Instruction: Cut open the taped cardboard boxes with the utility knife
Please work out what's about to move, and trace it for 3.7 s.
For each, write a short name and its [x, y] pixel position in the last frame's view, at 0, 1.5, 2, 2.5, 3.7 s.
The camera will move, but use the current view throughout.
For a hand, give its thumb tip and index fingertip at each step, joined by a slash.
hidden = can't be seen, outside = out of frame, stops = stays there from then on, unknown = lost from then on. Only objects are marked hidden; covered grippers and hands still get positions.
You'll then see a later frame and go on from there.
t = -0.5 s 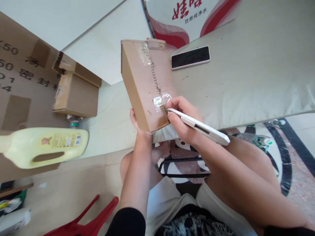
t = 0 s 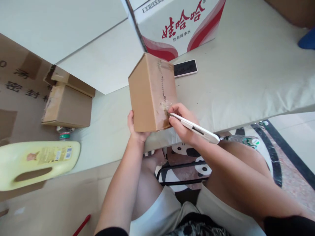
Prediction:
white utility knife: [195, 128] [209, 118] [224, 102] [203, 113] [187, 124]
taped brown cardboard box: [152, 93] [149, 89] [154, 91] [160, 93] [150, 96]
left hand: [131, 110]/[144, 106] [128, 108]/[137, 105] unknown
right hand: [170, 119]/[169, 116] [182, 117]/[180, 116] [205, 93]/[205, 96] [183, 105]/[184, 98] [169, 123]/[175, 110]

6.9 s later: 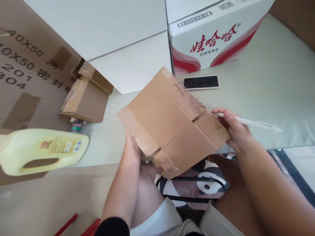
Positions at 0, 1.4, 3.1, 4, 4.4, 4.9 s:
white utility knife: [251, 123] hidden [89, 105] [213, 148] [215, 160] [237, 134]
taped brown cardboard box: [171, 123] outside outside hidden hidden hidden
cardboard box with torn flaps: [85, 101] [85, 101] [103, 102] [174, 119] [171, 127] [169, 124]
right hand: [221, 112]/[214, 113] outside [93, 118]/[92, 109] [190, 126]/[184, 120] [190, 133]/[191, 135] [204, 125]/[198, 124]

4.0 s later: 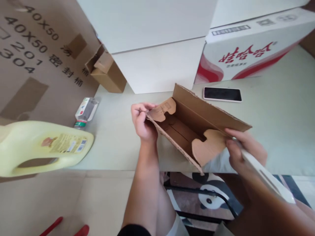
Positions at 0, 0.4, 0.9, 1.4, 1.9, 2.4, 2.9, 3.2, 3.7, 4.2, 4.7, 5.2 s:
white utility knife: [263, 172] [272, 189] [297, 160] [250, 164] [299, 157] [291, 180] [291, 174] [291, 171] [283, 171] [280, 167] [281, 164] [278, 164]
cardboard box with torn flaps: [194, 128] [190, 135] [184, 131] [194, 105] [203, 117] [190, 120] [204, 130] [210, 132] [210, 133] stops
left hand: [144, 110]/[145, 112] [169, 109]/[166, 99] [156, 109]/[162, 107] unknown
right hand: [225, 140]/[219, 133] [228, 149]/[233, 152] [244, 141]/[237, 139] [218, 150]/[209, 134] [253, 150]/[235, 135] [233, 177]/[216, 174] unknown

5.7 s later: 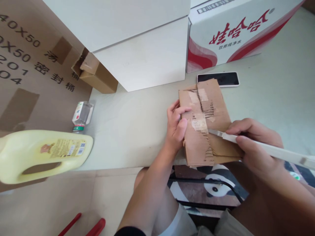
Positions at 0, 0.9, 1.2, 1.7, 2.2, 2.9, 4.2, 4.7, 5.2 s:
white utility knife: [267, 149] [263, 149] [261, 148] [260, 148] [260, 148] [258, 149] [246, 144] stops
right hand: [232, 135]/[229, 138] [233, 137]/[228, 138] [234, 138]/[229, 138] [235, 138]/[230, 138] [235, 139]/[229, 138] [235, 139]/[229, 137] [236, 141]/[232, 137] stops

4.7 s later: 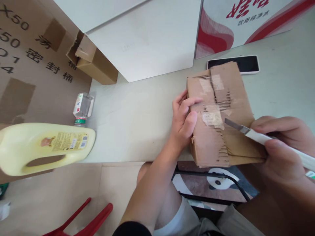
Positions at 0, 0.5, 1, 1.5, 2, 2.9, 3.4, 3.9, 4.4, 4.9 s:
white utility knife: [277, 145] [275, 145] [272, 144] [269, 142] [267, 142] [273, 145] stops

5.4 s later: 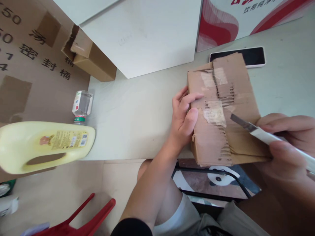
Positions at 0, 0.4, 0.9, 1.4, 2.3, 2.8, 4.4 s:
white utility knife: [279, 143] [277, 142] [275, 141] [273, 141] [272, 141] [271, 140] hidden

